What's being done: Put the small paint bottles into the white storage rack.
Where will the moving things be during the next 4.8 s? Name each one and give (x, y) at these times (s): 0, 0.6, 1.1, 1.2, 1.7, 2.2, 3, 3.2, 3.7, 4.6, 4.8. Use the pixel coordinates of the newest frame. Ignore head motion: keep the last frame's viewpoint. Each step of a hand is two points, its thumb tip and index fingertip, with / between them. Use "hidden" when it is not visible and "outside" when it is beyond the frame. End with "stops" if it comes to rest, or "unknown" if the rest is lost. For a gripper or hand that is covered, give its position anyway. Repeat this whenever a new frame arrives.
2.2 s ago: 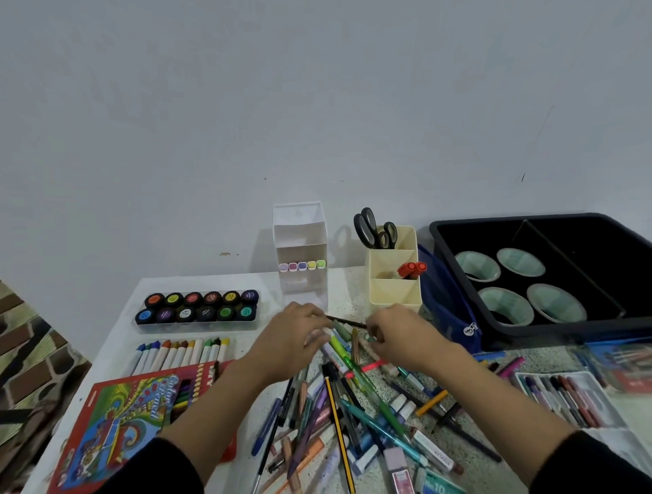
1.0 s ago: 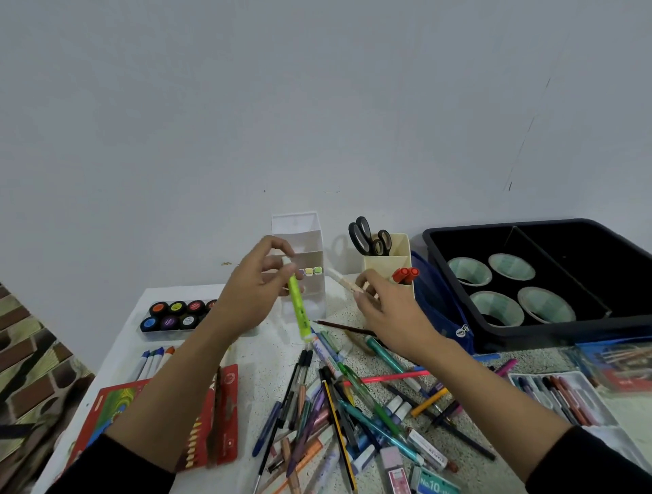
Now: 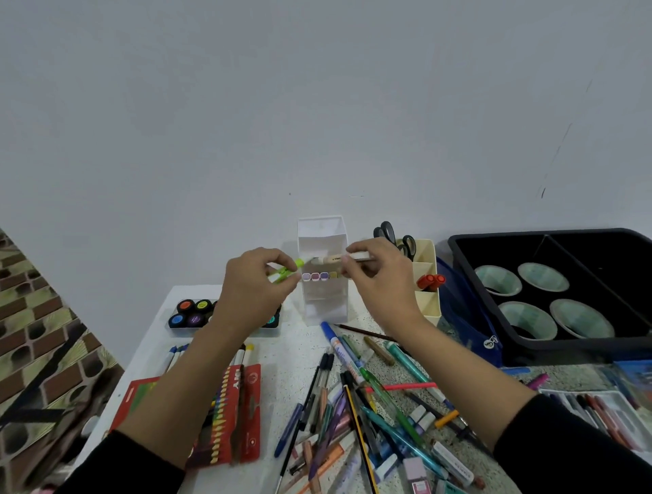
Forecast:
lime green highlighter: (286, 270) (293, 280) (297, 267) (299, 270) stops
pale peach highlighter: (344, 259) (334, 267) (318, 265) (319, 265) (316, 265) stops
teal highlighter: (405, 362) (405, 362) (405, 362) (405, 362) (405, 362) (405, 362) (405, 362) (404, 359) (403, 316) (419, 327) (412, 318)
blue highlighter: hidden hidden hidden hidden hidden hidden (413, 419) (413, 419) (413, 419) (401, 401) (401, 400)
translucent green pen: (391, 405) (391, 405) (391, 405) (391, 405) (391, 405) (391, 405) (391, 405) (379, 399) (358, 374) (372, 348) (372, 348)
left hand: (302, 273)/(295, 273) (311, 281)/(311, 269) (311, 270)/(302, 261) (310, 274)/(303, 264) (306, 268)/(303, 258) (304, 265)/(299, 256) (384, 385)/(385, 375) (374, 386)/(378, 377) (345, 356)/(349, 351) (403, 411)/(389, 403) (403, 408)/(388, 402)
right hand: (348, 255)/(347, 252) (327, 269)/(330, 263) (317, 268)/(315, 260) (319, 267)/(314, 259) (319, 265)/(317, 269) (326, 268)/(314, 271) (403, 366)/(410, 362) (406, 365)/(412, 363) (399, 330)/(407, 326) (413, 342)/(411, 315) (407, 329)/(406, 307)

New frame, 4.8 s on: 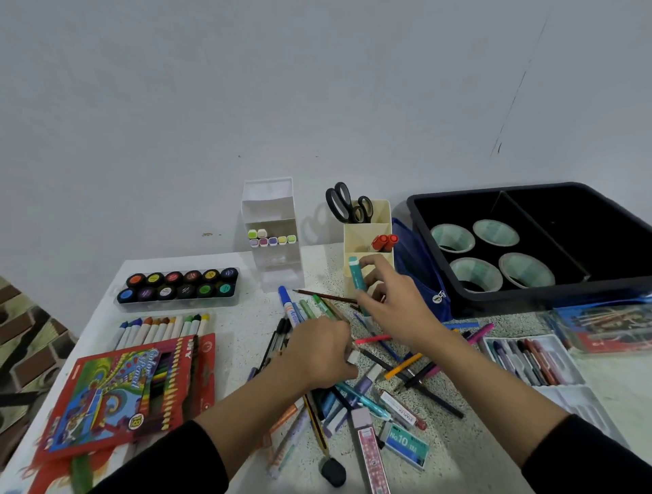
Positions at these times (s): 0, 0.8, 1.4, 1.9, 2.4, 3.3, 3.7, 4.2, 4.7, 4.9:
teal highlighter: (358, 277) (330, 262) (296, 212) (287, 227) (284, 231) stops
blue highlighter: (352, 356) (298, 282) (251, 246) (256, 230) (269, 234) stops
purple highlighter: (354, 396) (354, 396) (354, 396) (354, 396) (354, 396) (354, 396) (354, 396) (358, 392) (349, 363) (349, 336)
teal mechanical pencil: (365, 401) (365, 401) (365, 401) (365, 401) (365, 401) (365, 401) (365, 401) (365, 401) (326, 364) (327, 353)
left hand: (355, 363)/(341, 360) (293, 260)/(284, 269) (255, 243)/(257, 232) (272, 234)/(264, 222) (281, 235)/(283, 223) (268, 237)/(271, 233) (305, 334)/(309, 328) (338, 395)/(344, 376) (303, 356)/(314, 347) (301, 353)/(301, 348)
right hand: (357, 289)/(355, 267) (327, 254)/(333, 239) (296, 216)/(301, 207) (288, 231)/(285, 222) (284, 233)/(277, 222) (285, 234)/(278, 222) (322, 284)/(320, 290) (386, 381)/(363, 381) (358, 345)/(351, 341) (350, 313)/(349, 314)

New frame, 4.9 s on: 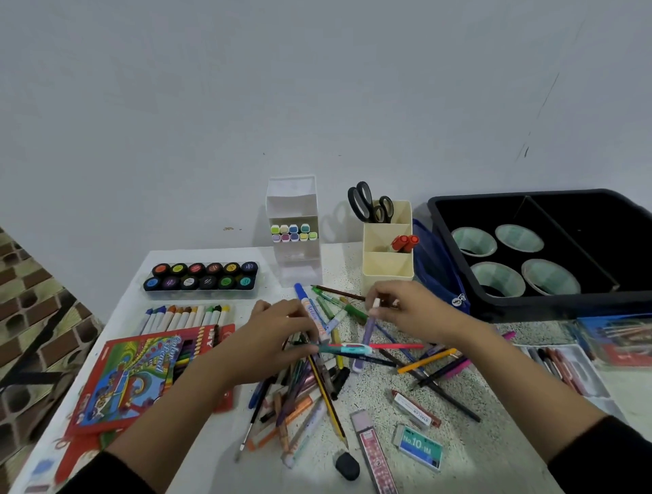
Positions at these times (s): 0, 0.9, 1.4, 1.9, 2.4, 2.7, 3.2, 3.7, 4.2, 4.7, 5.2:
purple highlighter: (367, 334) hidden hidden (329, 258) (324, 235) (325, 232) (328, 229) (323, 218) (316, 223) stops
orange highlighter: (285, 419) (285, 419) (264, 431) (288, 277) (268, 248) (278, 247) (267, 232) (261, 228) (260, 225) (250, 222) (245, 216)
left hand: (319, 348)/(319, 343) (296, 392)/(296, 388) (319, 390)/(307, 390) (287, 255)/(281, 267) (283, 232)/(283, 246) (287, 243)/(295, 245) (283, 232)/(285, 231) (282, 231)/(276, 228) (279, 224)/(272, 221) (267, 226)/(270, 220) (275, 218)/(269, 221)
right hand: (368, 311)/(368, 312) (313, 376)/(315, 370) (338, 346)/(330, 349) (328, 254)/(319, 253) (325, 233)/(313, 223) (329, 236)/(319, 224) (321, 230)/(319, 227) (312, 222)/(318, 213) (300, 229)/(312, 221) (296, 233)/(302, 225) (305, 236)/(313, 227)

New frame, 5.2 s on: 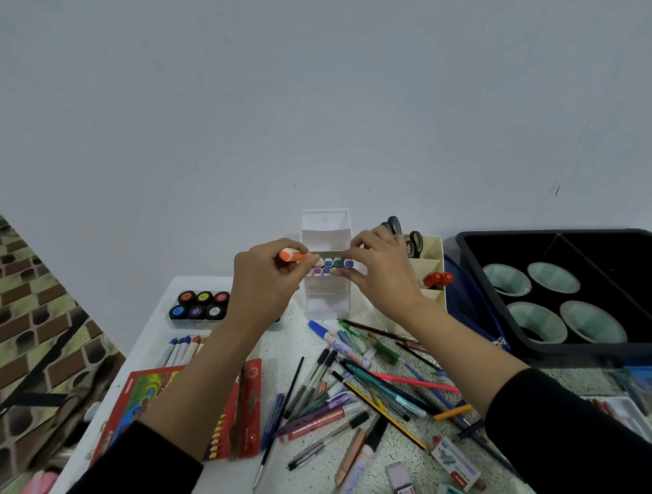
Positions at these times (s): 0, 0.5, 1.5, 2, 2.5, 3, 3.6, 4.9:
orange highlighter: (292, 256) (299, 258) (313, 254) (313, 254) (309, 255) (309, 253) (309, 254) (304, 255)
left hand: (314, 255)/(307, 257) (313, 261)/(314, 261) (330, 261)/(325, 247) (320, 250)/(318, 246) (317, 249)/(311, 242) (310, 251)/(310, 241) (306, 245)/(304, 241) (303, 394)/(294, 386)
right hand: (337, 271)/(346, 262) (344, 265)/(345, 253) (351, 257)/(337, 255) (351, 257)/(338, 255) (351, 253)/(337, 251) (339, 255)/(332, 247) (311, 260)/(308, 265) (330, 373)/(309, 374)

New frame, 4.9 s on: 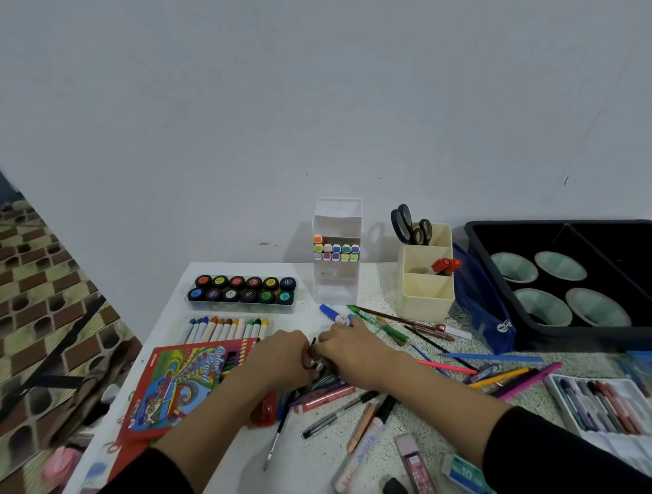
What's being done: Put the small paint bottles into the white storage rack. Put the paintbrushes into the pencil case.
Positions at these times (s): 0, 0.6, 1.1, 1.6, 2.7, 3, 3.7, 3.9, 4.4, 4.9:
black-capped clear pen: hidden (329, 357) (395, 280) (488, 257) (451, 293) stops
black-capped clear pen: hidden (309, 346) (354, 293) (445, 262) hidden hidden (410, 270) (424, 271) (417, 293) (450, 296)
teal mechanical pencil: (402, 377) (402, 377) (402, 377) (402, 377) (402, 377) (402, 377) (402, 377) (402, 377) (402, 377) (392, 367)
left hand: (315, 371)/(307, 364) (312, 353)/(301, 353) (362, 275)/(355, 280) (445, 254)/(444, 256) (381, 362)/(386, 355) (386, 356)/(385, 351) (412, 286)/(416, 284) (423, 280)/(428, 277) (422, 291)/(416, 287) (421, 299)/(417, 292)
right hand: (342, 352)/(321, 353) (344, 347)/(333, 353) (397, 280)/(396, 274) (482, 257)/(490, 252) (438, 328)/(439, 324) (415, 373)/(415, 370) (446, 318)/(432, 288) (440, 324)/(426, 293) (443, 328)/(427, 309) (412, 377)/(419, 366)

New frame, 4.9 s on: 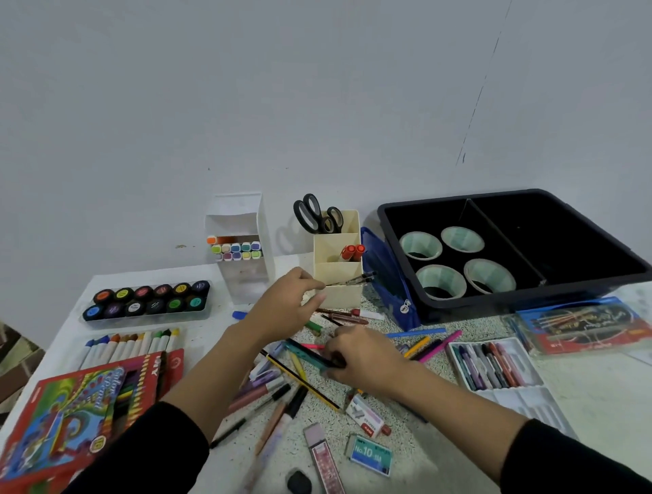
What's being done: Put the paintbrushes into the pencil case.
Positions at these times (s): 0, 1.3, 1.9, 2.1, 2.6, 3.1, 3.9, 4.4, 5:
teal mechanical pencil: (311, 358) (418, 288) (438, 251) (428, 244) (344, 300) (305, 316) hidden hidden hidden
blue mesh pencil case: (388, 279) (388, 279) (396, 276) (381, 300) (300, 347) (293, 348) (216, 324) (211, 321) (218, 321)
yellow and black striped pencil: (302, 382) (302, 382) (302, 382) (302, 382) (302, 382) (302, 382) (299, 378) (277, 342) (227, 252)
left hand: (325, 289)/(325, 281) (391, 313)/(394, 300) (403, 310)/(397, 309) (357, 305)/(368, 291) (267, 343)/(272, 346) (266, 353)/(280, 318) (160, 336)/(189, 308) (152, 330)/(177, 306) (172, 327)/(191, 304)
right hand: (318, 367)/(328, 355) (426, 297)/(417, 289) (440, 253)/(435, 259) (434, 241)/(424, 250) (347, 294)/(339, 309) (296, 321)/(304, 326) (285, 364)/(295, 372) (278, 355)/(282, 358) (222, 257)/(215, 250)

